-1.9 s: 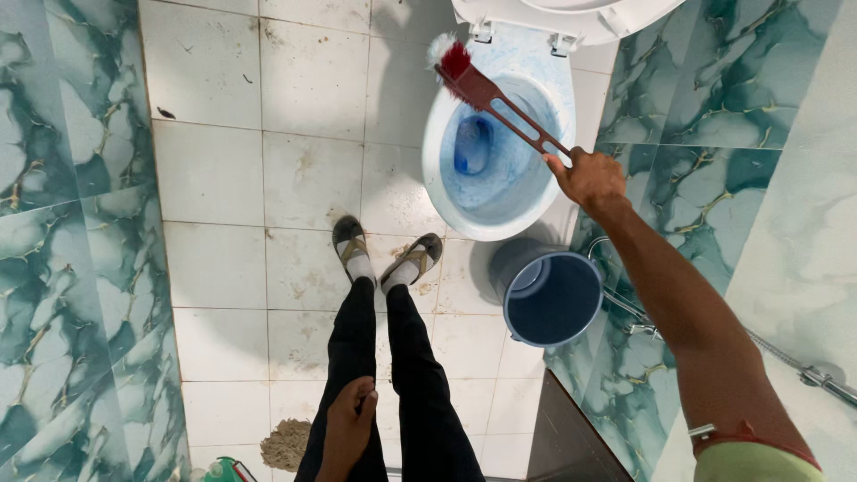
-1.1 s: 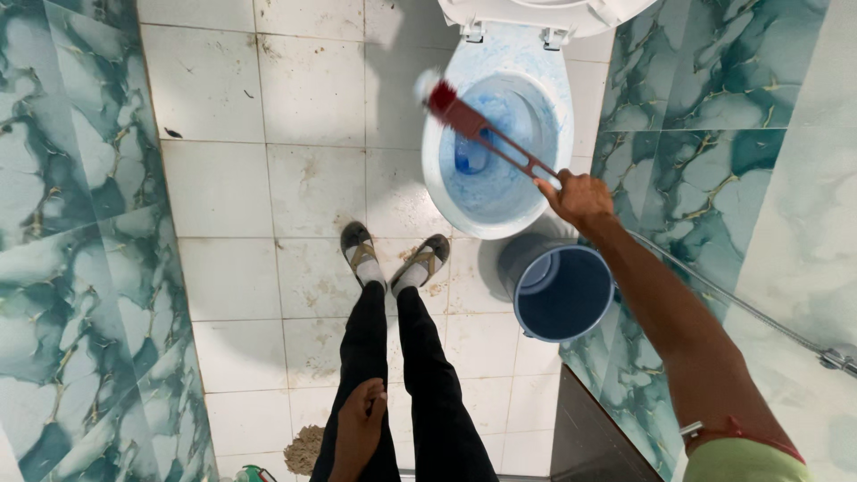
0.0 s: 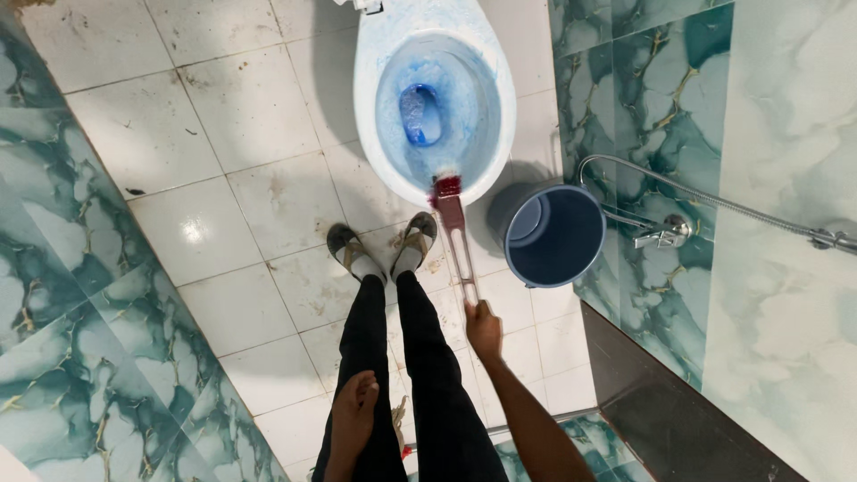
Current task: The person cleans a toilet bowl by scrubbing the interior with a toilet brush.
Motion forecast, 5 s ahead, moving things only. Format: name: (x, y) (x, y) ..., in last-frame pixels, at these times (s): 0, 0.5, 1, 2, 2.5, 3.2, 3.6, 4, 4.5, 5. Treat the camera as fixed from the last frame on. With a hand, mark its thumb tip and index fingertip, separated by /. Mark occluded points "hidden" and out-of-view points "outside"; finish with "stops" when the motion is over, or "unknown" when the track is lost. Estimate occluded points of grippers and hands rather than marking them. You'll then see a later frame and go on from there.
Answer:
red toilet brush: (458, 245) (478, 246) (490, 237) (493, 112) (493, 117) (449, 84) (422, 91) (421, 94) (426, 90) (448, 85)
left hand: (374, 382)/(371, 373) (372, 380)/(367, 373) (371, 375)/(366, 368) (372, 374)/(368, 367) (374, 372)/(371, 365) (368, 372)/(367, 369) (360, 375)/(359, 367) (357, 377)/(357, 371) (347, 377)/(348, 372) (346, 379)/(345, 375)
right hand: (465, 301)/(476, 313) (492, 306)/(504, 319) (490, 294)/(498, 310) (482, 173)/(488, 191) (479, 170)/(484, 187) (451, 146)/(467, 160) (442, 155)/(462, 164) (446, 147)/(464, 159) stops

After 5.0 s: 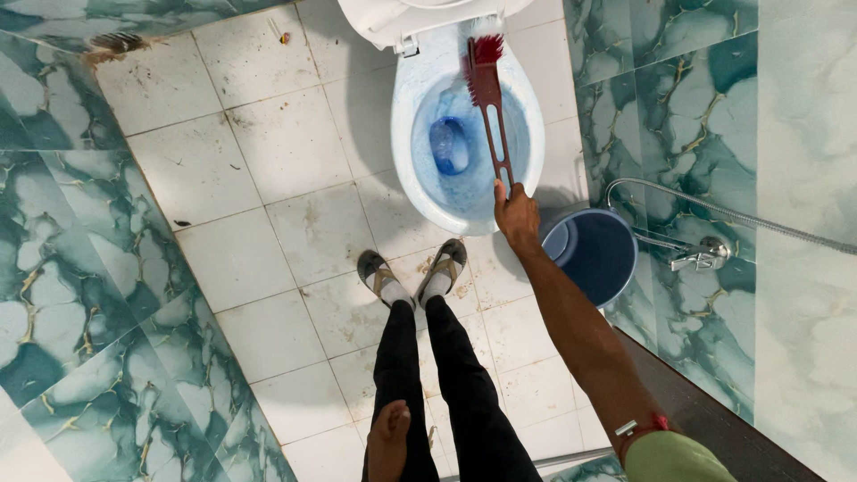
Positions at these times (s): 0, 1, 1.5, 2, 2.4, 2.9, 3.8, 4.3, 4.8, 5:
red toilet brush: (494, 123) (437, 147) (435, 137) (445, 131) (459, 119) (453, 156) (458, 155) (483, 132) (438, 182) (482, 141)
left hand: (405, 410)/(402, 406) (402, 408)/(398, 406) (408, 409)/(405, 404) (414, 406)/(410, 398) (419, 406)/(415, 400) stops
right hand: (494, 178)/(509, 193) (478, 195)/(498, 198) (483, 171)/(506, 169) (495, 156)/(519, 147) (503, 164)/(523, 152) (502, 176)/(525, 173) (498, 205)/(515, 196) (501, 187)/(514, 203) (479, 225)/(499, 225) (492, 196)/(505, 214)

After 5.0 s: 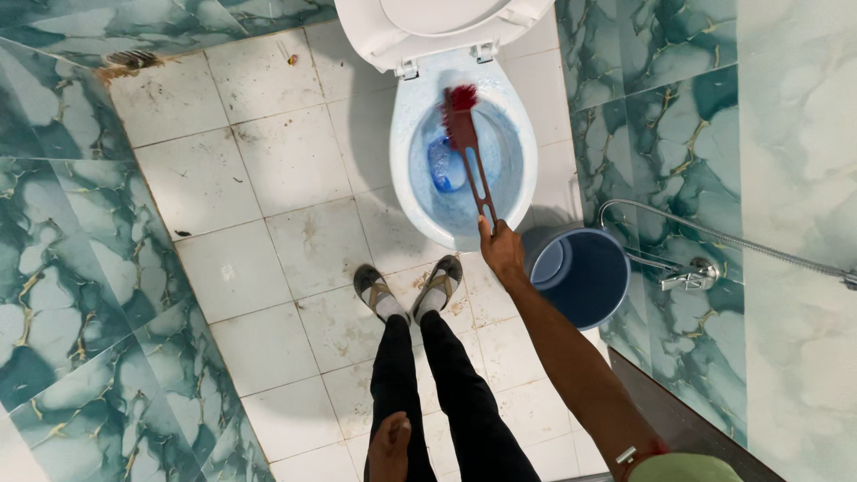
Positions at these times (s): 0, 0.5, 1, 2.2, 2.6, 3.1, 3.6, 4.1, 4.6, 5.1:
red toilet brush: (473, 165) (454, 229) (425, 237) (427, 180) (443, 190) (434, 184) (421, 195) (473, 267) (474, 265) (440, 210)
left hand: (406, 420)/(403, 415) (399, 417)/(396, 416) (398, 417)/(395, 412) (401, 410)/(394, 405) (403, 411)/(395, 404) (400, 413)/(392, 404) (416, 420)/(409, 414) (412, 414)/(408, 412) (422, 418)/(414, 414) (423, 416)/(420, 413)
right hand: (481, 218)/(494, 235) (458, 271)/(470, 270) (421, 267)/(418, 278) (409, 211)/(414, 205) (425, 222)/(429, 211) (416, 208)/(417, 203) (399, 232)/(408, 221) (491, 310)/(486, 285) (484, 288)/(477, 278) (439, 247)/(434, 241)

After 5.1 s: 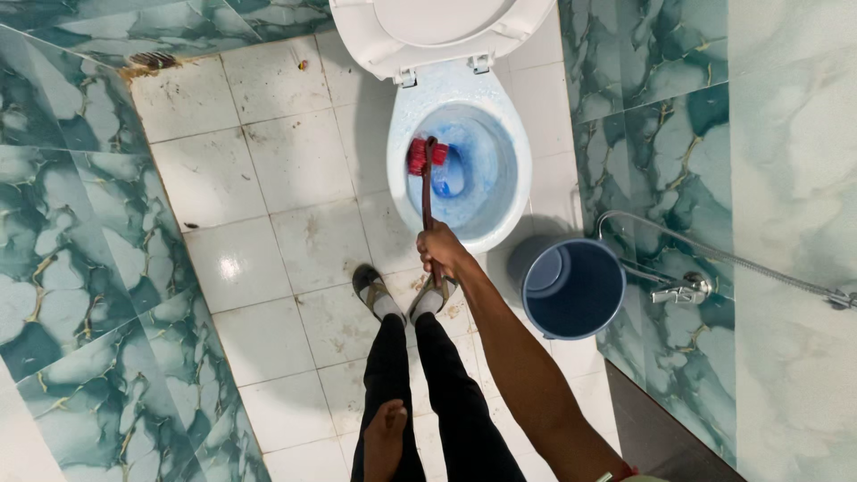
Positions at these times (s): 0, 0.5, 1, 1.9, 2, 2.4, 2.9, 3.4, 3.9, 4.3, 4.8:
red toilet brush: (427, 205) (475, 257) (536, 249) (514, 203) (486, 233) (521, 178) (531, 190) (519, 188) (512, 131) (505, 130) (532, 189)
left hand: (401, 405)/(399, 403) (402, 406)/(400, 402) (399, 405)/(397, 402) (380, 404)/(379, 399) (379, 403)/(378, 400) (372, 402)/(371, 397) (364, 398)/(365, 395) (354, 393)/(355, 392) (350, 396)/(352, 395) (350, 393)/(354, 392) (359, 395)/(358, 394)
right hand: (423, 241)/(421, 235) (497, 285)/(486, 264) (572, 285)/(567, 256) (543, 229)/(533, 205) (506, 258)/(502, 235) (549, 209)/(536, 182) (548, 211)/(555, 191) (531, 198)/(532, 186) (541, 156)/(541, 149) (530, 136)/(524, 120) (554, 206)/(565, 206)

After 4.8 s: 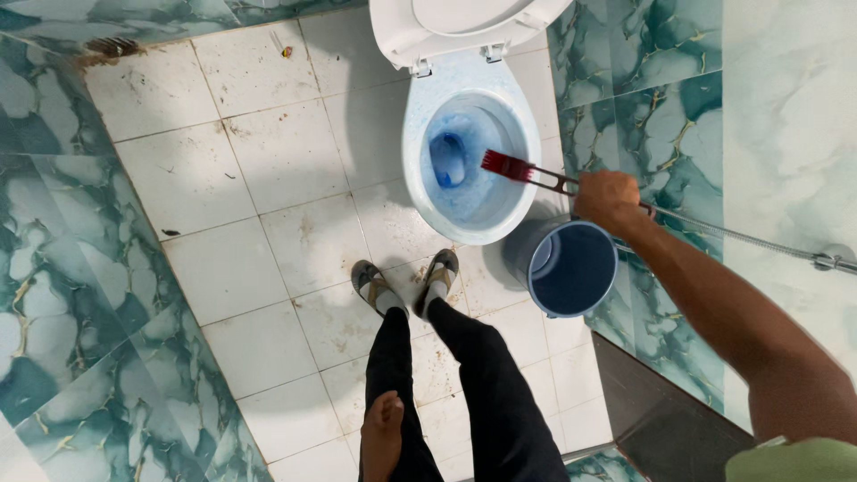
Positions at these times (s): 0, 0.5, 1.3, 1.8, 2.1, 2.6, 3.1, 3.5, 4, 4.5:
red toilet brush: (556, 182) (459, 252) (505, 123) (472, 79) (442, 154) (445, 146) (450, 193) (454, 237) (447, 217) (507, 248)
left hand: (397, 400)/(392, 398) (481, 343)/(451, 345) (545, 104)/(529, 106) (489, 31)/(467, 54) (444, 173)/(434, 174) (446, 171)/(435, 165) (479, 267)/(471, 263) (486, 315)/(487, 314) (491, 299)/(492, 296) (575, 310)/(579, 308)
right hand: (580, 199)/(589, 198) (467, 278)/(452, 297) (491, 140)/(476, 129) (452, 85)/(438, 78) (427, 160)/(410, 167) (432, 153)/(413, 163) (442, 189)/(431, 208) (447, 243)/(443, 255) (441, 222)/(436, 236) (498, 256)/(505, 244)

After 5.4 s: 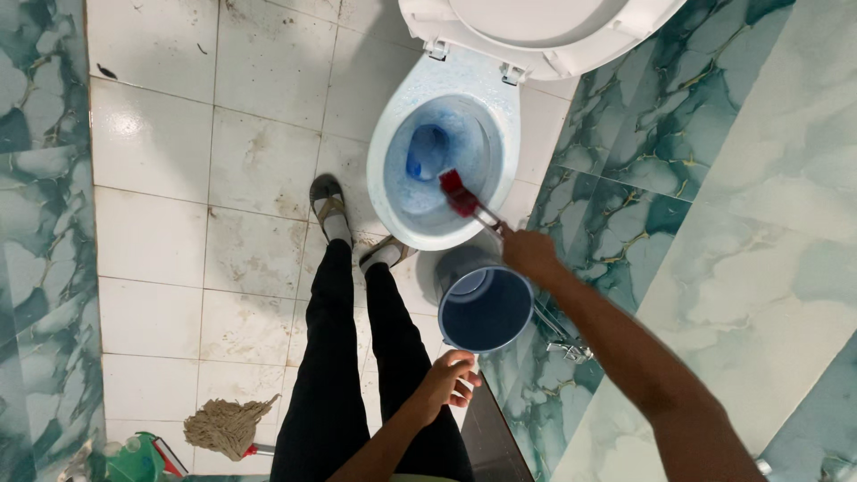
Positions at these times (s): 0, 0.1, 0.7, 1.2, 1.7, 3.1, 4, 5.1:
red toilet brush: (490, 220) (504, 156) (495, 166) (483, 184) (499, 170) (457, 239) (439, 217) (422, 222)
left hand: (471, 363)/(474, 363) (441, 350)/(445, 350) (414, 345)/(420, 343) (408, 343)/(415, 341) (404, 344)/(411, 340) (414, 352)/(420, 351) (408, 355)/(411, 352) (349, 325)/(340, 313)
right hand: (507, 242)/(503, 218) (521, 205)/(516, 186) (505, 169)/(512, 166) (497, 184)/(497, 181) (504, 190)/(509, 188) (477, 278)/(471, 248) (437, 263)/(448, 238) (414, 265)/(424, 242)

